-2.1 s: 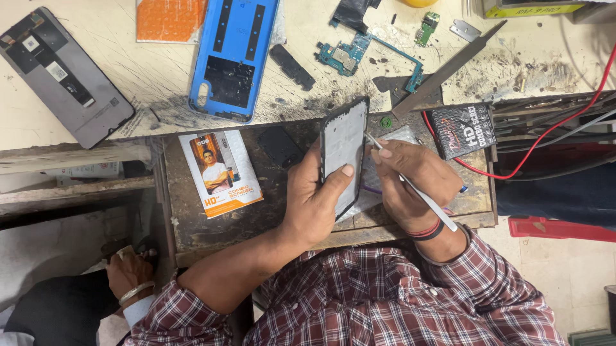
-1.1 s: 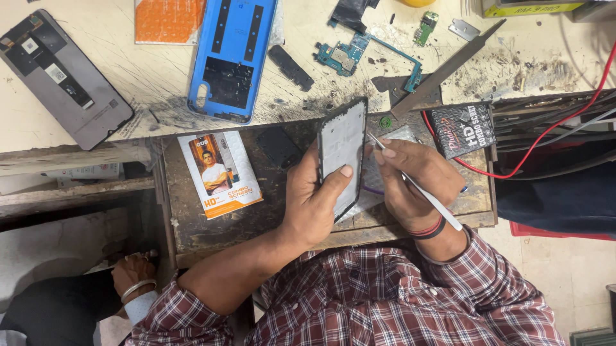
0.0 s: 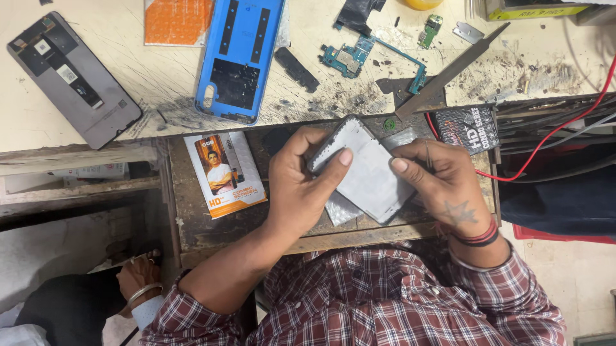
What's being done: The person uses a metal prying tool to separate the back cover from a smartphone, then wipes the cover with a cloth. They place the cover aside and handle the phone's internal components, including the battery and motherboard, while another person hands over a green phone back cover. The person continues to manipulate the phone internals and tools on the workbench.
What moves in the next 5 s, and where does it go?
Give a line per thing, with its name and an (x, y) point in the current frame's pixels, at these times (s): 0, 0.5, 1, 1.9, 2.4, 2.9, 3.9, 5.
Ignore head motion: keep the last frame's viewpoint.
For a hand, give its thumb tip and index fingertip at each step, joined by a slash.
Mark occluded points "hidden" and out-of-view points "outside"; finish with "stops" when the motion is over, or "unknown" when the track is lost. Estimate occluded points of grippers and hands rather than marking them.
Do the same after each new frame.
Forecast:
phone frame with grey plate and black rim: (364, 170) (362, 172) (358, 171) (357, 170) (364, 172) (360, 171) (352, 170) (349, 171)
metal tweezers (prying tool): (424, 174) (408, 166) (376, 191) (363, 186) (433, 170) (410, 178) (353, 184) (345, 178)
right hand: (394, 165)/(395, 162) (386, 156)/(389, 142) (383, 158)/(380, 141) (379, 164)/(382, 150) (413, 156)/(414, 150) (386, 160)/(387, 146) (379, 165)/(386, 162) (368, 169)/(373, 153)

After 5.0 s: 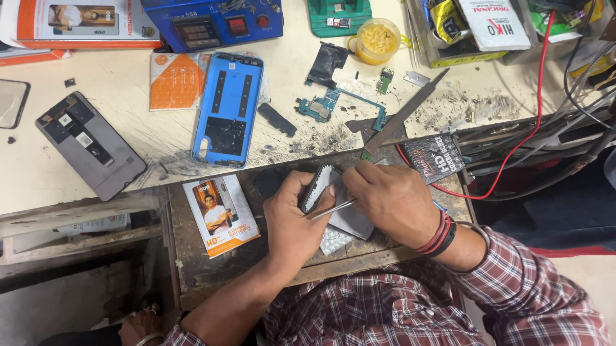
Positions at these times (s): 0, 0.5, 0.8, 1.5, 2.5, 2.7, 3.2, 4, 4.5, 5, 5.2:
phone frame with grey plate and black rim: (337, 202) (346, 202) (345, 202) (336, 203) (338, 205) (339, 206) (345, 204) (348, 204) stops
metal tweezers (prying tool): (334, 209) (410, 196) (389, 202) (359, 196) (369, 205) (367, 199) (379, 199) (406, 213) (394, 211) (396, 217) (393, 212)
left hand: (334, 185)/(321, 184) (335, 186)/(323, 185) (335, 186)/(322, 187) (328, 188)/(318, 187) (328, 191)/(316, 188) (333, 193)/(320, 190) (340, 192)/(328, 190) (342, 192)/(329, 191) (345, 193)/(330, 192) stops
right hand: (354, 198)/(357, 183) (384, 187)/(387, 179) (364, 188)/(365, 175) (352, 189)/(350, 174) (366, 201)/(360, 183) (354, 187)/(354, 177) (364, 184)/(360, 177) (382, 198)/(380, 188) (376, 192)/(368, 178) (382, 200)/(373, 182) (375, 193)/(369, 179)

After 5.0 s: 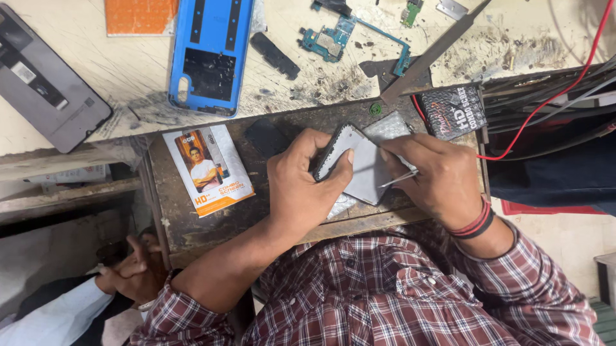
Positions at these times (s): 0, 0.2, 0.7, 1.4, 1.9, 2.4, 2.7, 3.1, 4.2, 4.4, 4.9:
phone frame with grey plate and black rim: (355, 165) (356, 166) (354, 162) (339, 159) (314, 156) (314, 155) (308, 149) (311, 140) (325, 136) (304, 130) (313, 133)
metal tweezers (prying tool): (401, 178) (400, 173) (423, 153) (411, 144) (400, 137) stops
purple toothbrush: hidden hidden (400, 187) (400, 187) (400, 187) (400, 187) (400, 187) (400, 187) (371, 136) (371, 161) (375, 161)
left hand: (349, 152)/(333, 150) (351, 153)/(335, 150) (341, 150)/(329, 148) (324, 172)/(330, 140) (282, 170)/(334, 135) (280, 161)/(336, 134) (270, 150)/(335, 128) (269, 140)/(342, 120) (326, 157)/(345, 106) (310, 152)/(327, 100) (315, 153)/(330, 99)
right hand: (388, 159)/(380, 139) (382, 151)/(377, 135) (414, 154)/(415, 137) (367, 171)/(364, 167) (498, 103)/(489, 81) unknown

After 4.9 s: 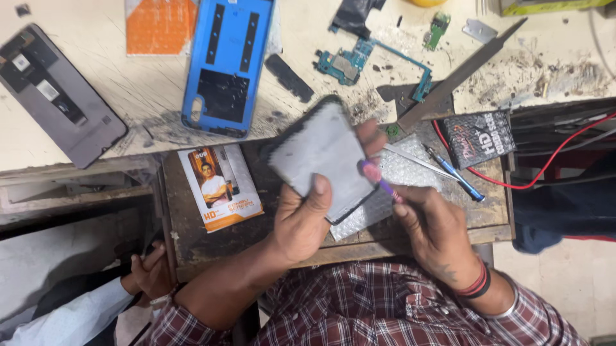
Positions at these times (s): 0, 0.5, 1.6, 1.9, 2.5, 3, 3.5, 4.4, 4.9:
phone frame with grey plate and black rim: (323, 159) (347, 169) (299, 148) (299, 148) (288, 144) (318, 151) (345, 156) (365, 182) (347, 181)
purple toothbrush: (388, 189) (397, 174) (390, 206) (407, 205) (360, 238) (354, 233) (358, 224) (399, 176) (406, 194)
left hand: (324, 181)/(344, 123) (343, 185)/(362, 137) (253, 176)/(331, 116) (241, 182)/(339, 128) (230, 187)/(328, 127) (250, 176)/(350, 130) (277, 176)/(368, 141) (328, 187)/(380, 155) (308, 206)/(374, 155)
right hand: (395, 201)/(398, 186) (401, 194)/(406, 181) (399, 224)/(399, 215) (400, 224)/(396, 217) (383, 242)/(381, 235) (374, 239)/(371, 230) (374, 225)/(372, 216) (419, 181)/(423, 173) (421, 203)/(419, 188)

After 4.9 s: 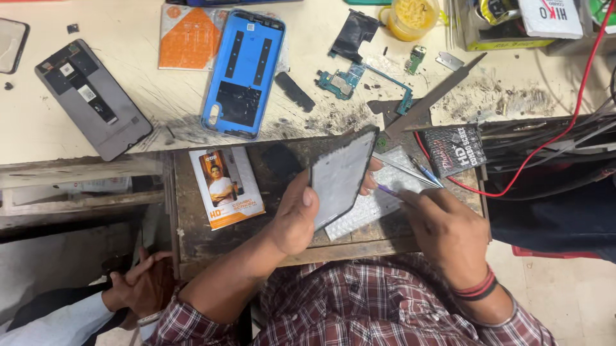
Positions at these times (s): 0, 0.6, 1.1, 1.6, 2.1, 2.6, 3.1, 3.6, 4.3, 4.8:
phone frame with grey plate and black rim: (341, 178) (382, 200) (384, 189) (371, 179) (321, 175) (330, 168) (337, 179) (324, 177) (274, 143) (286, 166)
white HIKO Original packaging sleeve: (551, 16) (551, 16) (551, 16) (551, 16) (551, 16) (551, 16) (551, 16) outside (357, 158) (342, 203)
left hand: (307, 195)/(364, 158) (389, 244)/(408, 196) (390, 231)/(409, 186) (378, 215)/(388, 167) (283, 185)/(347, 150) (279, 158)/(363, 148) (291, 173)/(363, 153) (280, 175)/(352, 146) (289, 175)/(303, 118) (324, 227)/(321, 139)
right hand: (407, 209)/(406, 195) (406, 244)/(418, 155) (399, 226)/(411, 148) (392, 204)/(398, 185) (388, 206)/(387, 189) (364, 218)/(366, 210) (356, 217)/(364, 218) (523, 52)/(550, 4) (392, 168)/(379, 153) (349, 197)/(320, 183)

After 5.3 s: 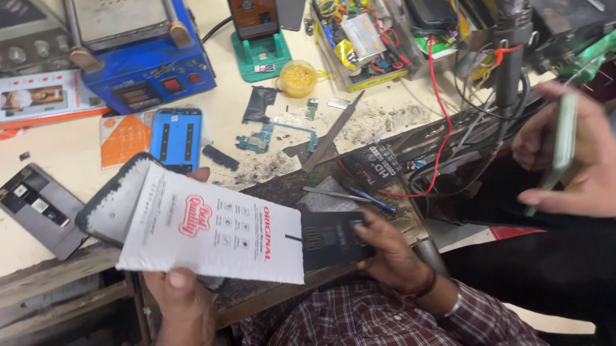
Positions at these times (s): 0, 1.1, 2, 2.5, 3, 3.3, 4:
phone frame with grey plate and black rim: (120, 207) (247, 213) (272, 203) (276, 202) (276, 201) (262, 191) (255, 179)
white HIKO Original packaging sleeve: (214, 231) (364, 35) (353, 76) stops
green-backed replacement phone screen: (332, 239) (389, 85) (348, 199) (349, 193) (374, 193) (408, 183) (373, 203)
left hand: (189, 271)/(170, 186) (231, 218)/(255, 174) (273, 198)/(281, 179) (285, 198)/(286, 180) (272, 196)/(291, 174) (235, 195)/(275, 162) (254, 210)/(246, 148)
right hand: (360, 227)/(344, 215) (419, 110)/(416, 102) (377, 224)/(380, 217) (364, 230)/(395, 152) (376, 225)/(381, 153) (419, 208)/(394, 142) (371, 241)/(360, 169)

